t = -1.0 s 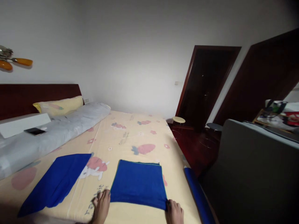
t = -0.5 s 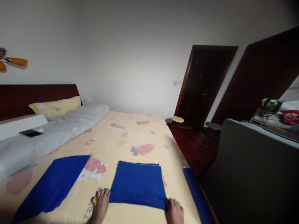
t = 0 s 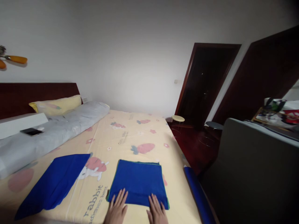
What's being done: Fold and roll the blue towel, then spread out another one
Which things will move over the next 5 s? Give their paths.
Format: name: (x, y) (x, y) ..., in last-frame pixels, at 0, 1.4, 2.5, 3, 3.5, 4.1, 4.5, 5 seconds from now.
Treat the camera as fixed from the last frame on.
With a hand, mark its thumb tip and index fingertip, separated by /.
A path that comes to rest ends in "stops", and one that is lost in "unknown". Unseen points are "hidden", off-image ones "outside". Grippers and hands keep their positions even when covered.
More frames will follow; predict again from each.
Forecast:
blue towel with green trim: (139, 183) (138, 185) (137, 188) (138, 187) (138, 190) (138, 189) (137, 188) (137, 191)
left hand: (125, 206)/(128, 193) (105, 204)/(114, 197) (130, 207)/(133, 191) (109, 202)/(117, 190) unknown
right hand: (149, 211)/(147, 197) (169, 211)/(161, 202) (143, 211)/(141, 197) (165, 208)/(159, 197) (168, 205)/(165, 207) (138, 209)/(135, 193) (160, 208)/(157, 195) (163, 197)/(160, 195)

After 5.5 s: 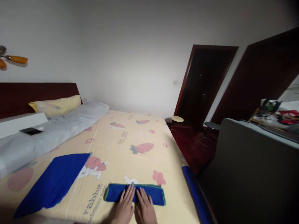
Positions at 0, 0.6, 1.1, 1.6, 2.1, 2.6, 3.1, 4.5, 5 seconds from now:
blue towel with green trim: (135, 194) (135, 193) (136, 183) (135, 181) (134, 177) (141, 186) (147, 189) (183, 186) (182, 186)
left hand: (126, 206)/(134, 189) (108, 200)/(116, 192) (116, 183)/(121, 175) (117, 190)/(121, 179) unknown
right hand: (140, 206)/(138, 191) (161, 202)/(156, 194) (156, 186)/(151, 176) (153, 190)/(152, 181) (156, 173)/(153, 170) (145, 171)/(143, 165) (156, 175)/(153, 168) outside/(191, 216) unknown

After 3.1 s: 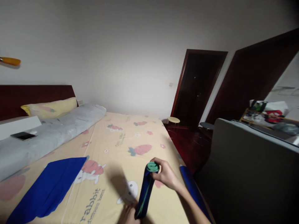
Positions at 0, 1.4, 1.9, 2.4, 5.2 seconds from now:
blue towel with green trim: (146, 190) (184, 188) (183, 186) stops
blue towel with white tag: (49, 187) (49, 187) (51, 187) hidden (132, 193)
left hand: (137, 223)/(139, 203) (118, 201)/(119, 195) (61, 199)/(58, 199) unknown
right hand: (155, 175)/(151, 169) outside/(189, 216) unknown

